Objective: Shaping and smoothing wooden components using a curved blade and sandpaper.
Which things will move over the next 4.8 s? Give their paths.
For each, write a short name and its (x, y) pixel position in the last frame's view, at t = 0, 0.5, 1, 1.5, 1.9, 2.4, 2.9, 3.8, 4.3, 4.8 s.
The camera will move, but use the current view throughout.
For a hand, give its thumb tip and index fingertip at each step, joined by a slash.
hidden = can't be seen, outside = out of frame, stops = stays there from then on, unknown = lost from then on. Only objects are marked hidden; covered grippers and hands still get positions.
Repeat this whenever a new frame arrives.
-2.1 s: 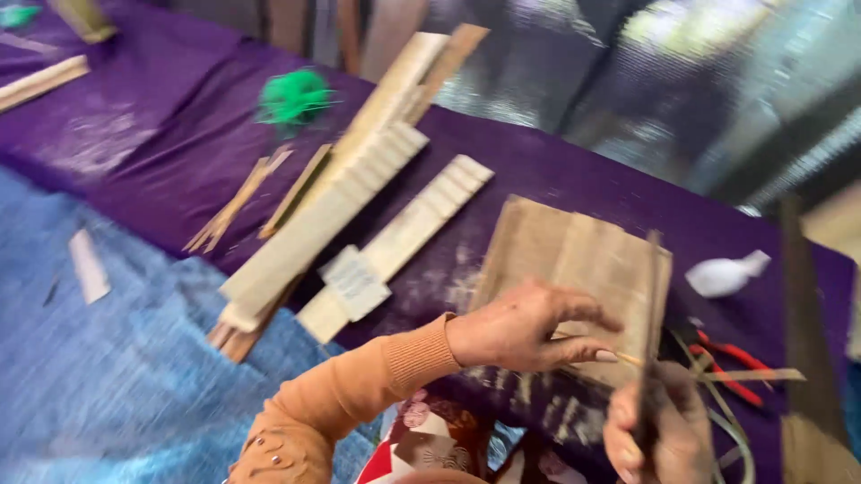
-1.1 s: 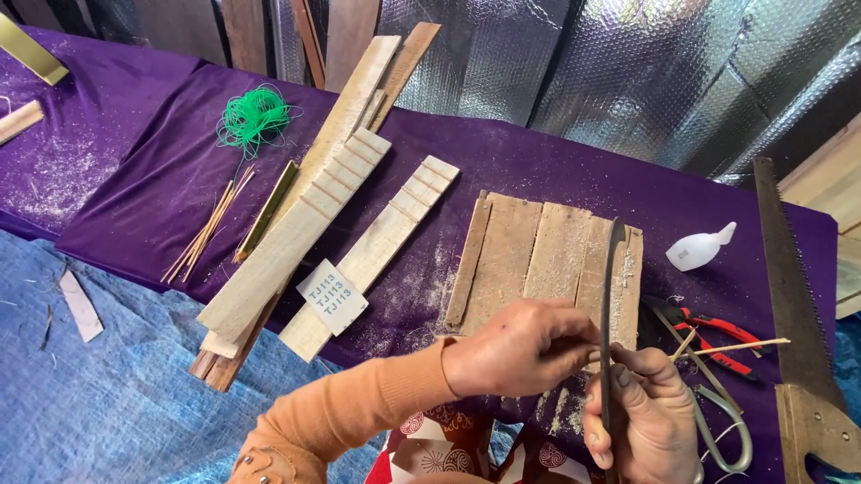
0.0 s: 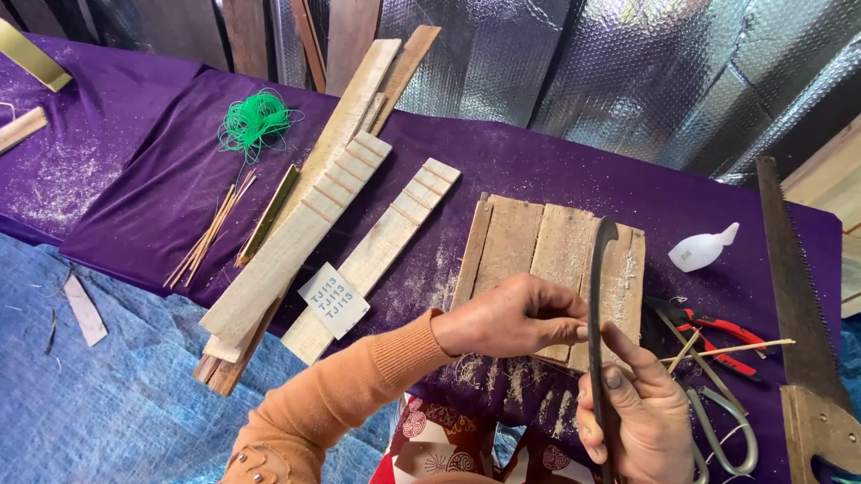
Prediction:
curved hooked blade: (595, 343) (597, 347) (585, 350) (580, 349) (579, 349) (663, 342) (616, 350) (544, 353) (613, 349) (542, 353)
thin bamboo stick: hidden hidden hidden hidden hidden (523, 350) (554, 347) (581, 326) (553, 340) (588, 329)
left hand: (588, 333)/(597, 338) (587, 357)/(596, 360) (578, 374)/(580, 372) (565, 339)/(579, 342) (564, 350)/(573, 349) (550, 326)/(578, 315) (544, 346)/(554, 356) (536, 334)/(546, 351) (501, 348)/(524, 348) (536, 342)/(553, 354)
right hand: (607, 373)/(604, 324) (611, 379)/(610, 359) (600, 386)/(599, 373) (592, 381)/(593, 333) (594, 382)/(592, 350) (667, 379)/(645, 329) (623, 370)/(609, 315) (549, 378)/(594, 322) (612, 373)/(647, 319) (547, 383)/(579, 319)

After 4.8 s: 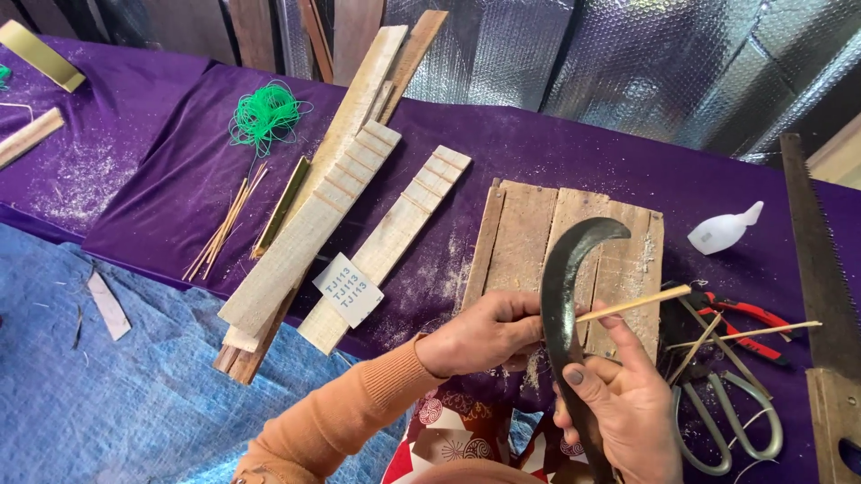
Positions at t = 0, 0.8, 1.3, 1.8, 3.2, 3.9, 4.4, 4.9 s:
curved hooked blade: (561, 336) (586, 340) (715, 329) (588, 337) (677, 331) (597, 331) (629, 341) (660, 350)
thin bamboo stick: (608, 311) (597, 323) (567, 325) (638, 307) (575, 328) (627, 314) (608, 327) (621, 322)
left hand: (555, 325)/(572, 336) (537, 333)/(569, 322) (510, 334)/(544, 332) (573, 316)/(615, 310) (515, 336)/(551, 335) (566, 320)/(592, 328) (581, 322)/(603, 326) (602, 304)/(604, 311)
right hand: (567, 365)/(598, 302) (588, 369)/(606, 319) (713, 359)/(724, 307) (594, 368)/(620, 303) (673, 357)/(701, 310) (604, 367)/(631, 307) unknown

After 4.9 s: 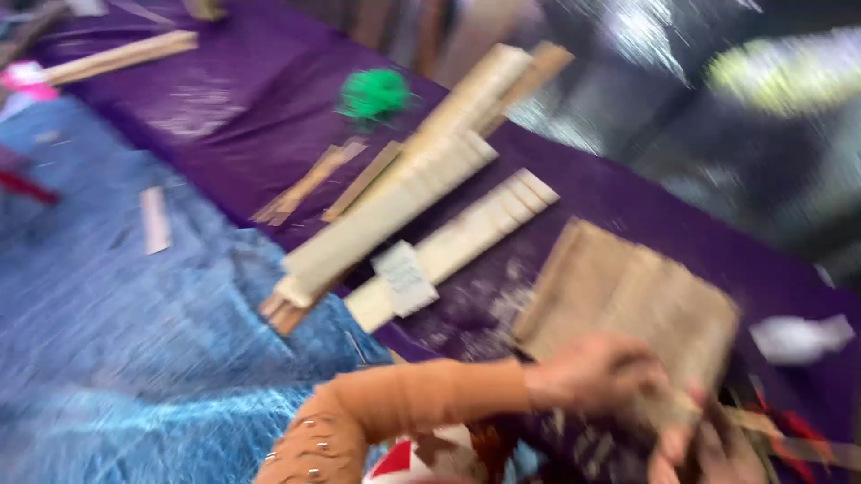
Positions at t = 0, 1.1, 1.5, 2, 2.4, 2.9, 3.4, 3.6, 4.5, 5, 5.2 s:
curved hooked blade: (700, 437) (673, 410) (666, 412) (635, 400) (690, 416) (664, 410) (637, 404) (641, 405) (650, 410) (653, 408) (623, 400)
thin bamboo stick: (673, 397) (705, 393) (704, 400) (703, 388) (668, 398) (701, 382) (715, 391) (717, 397) (689, 403) (690, 389) (695, 387)
left hand: (659, 373)/(655, 380) (647, 393)/(674, 408) (636, 391)/(655, 405) (640, 386)/(664, 397) (612, 389)/(641, 397) (627, 380)/(664, 387) (651, 381)/(686, 392) (640, 386)/(676, 395) (609, 388)/(640, 399) (610, 378)/(651, 384) (632, 372)/(673, 382)
right hand: (696, 419)/(693, 380) (681, 439)/(693, 380) (667, 443)/(686, 391) (638, 431)/(675, 380) (689, 448)/(699, 405) (671, 444)/(694, 388) (643, 438)/(691, 378) (646, 441)/(684, 384) (652, 444)/(666, 401) (663, 444)/(773, 400) (636, 437)/(753, 402)

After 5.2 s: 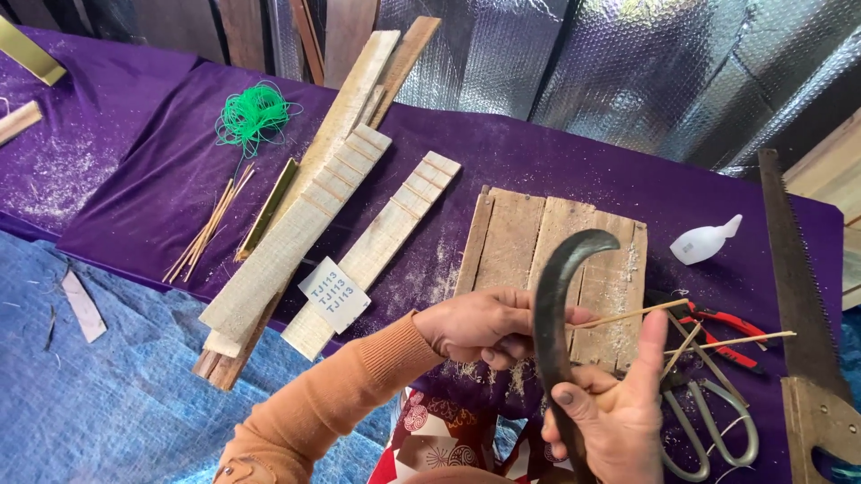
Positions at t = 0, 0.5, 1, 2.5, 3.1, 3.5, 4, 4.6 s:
curved hooked blade: (552, 352) (565, 350) (608, 345) (560, 328) (647, 324) (566, 326) (693, 335) (594, 335)
thin bamboo stick: (608, 320) (616, 323) (585, 338) (599, 302) (550, 320) (602, 306) (550, 300) (586, 308)
left hand: (551, 323)/(590, 321) (549, 331)/(572, 339) (528, 345)/(562, 338) (547, 308)/(582, 305) (511, 322)/(547, 320) (548, 311)/(576, 317) (512, 313)/(545, 303) (545, 321)/(559, 328)
right hand: (565, 385)/(663, 317) (572, 382)/(603, 317) (607, 382)/(619, 325) (567, 357)/(588, 292) (640, 347)/(655, 298) (572, 354)/(583, 293) (693, 356)/(697, 309) (603, 354)/(597, 299)

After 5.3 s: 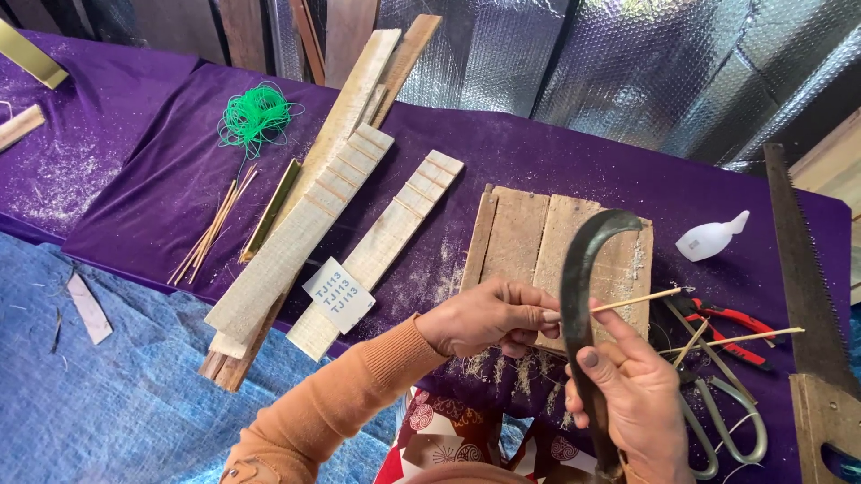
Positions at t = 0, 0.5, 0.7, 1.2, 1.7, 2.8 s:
curved hooked blade: (577, 325) (580, 325) (578, 325) (660, 328) stops
thin bamboo stick: (603, 307) (598, 309) (596, 310) (559, 307) (562, 317) (567, 307)
left hand: (552, 318)/(566, 325) (550, 319)/(565, 324) (551, 319)/(565, 326) (517, 318)/(535, 325) (516, 328)/(535, 330) (520, 319)/(543, 304)
right hand: (579, 352)/(590, 299) (584, 350)/(592, 305) (581, 349)/(594, 305) (658, 351)/(670, 300) (653, 345)/(661, 297) (658, 349)/(668, 298)

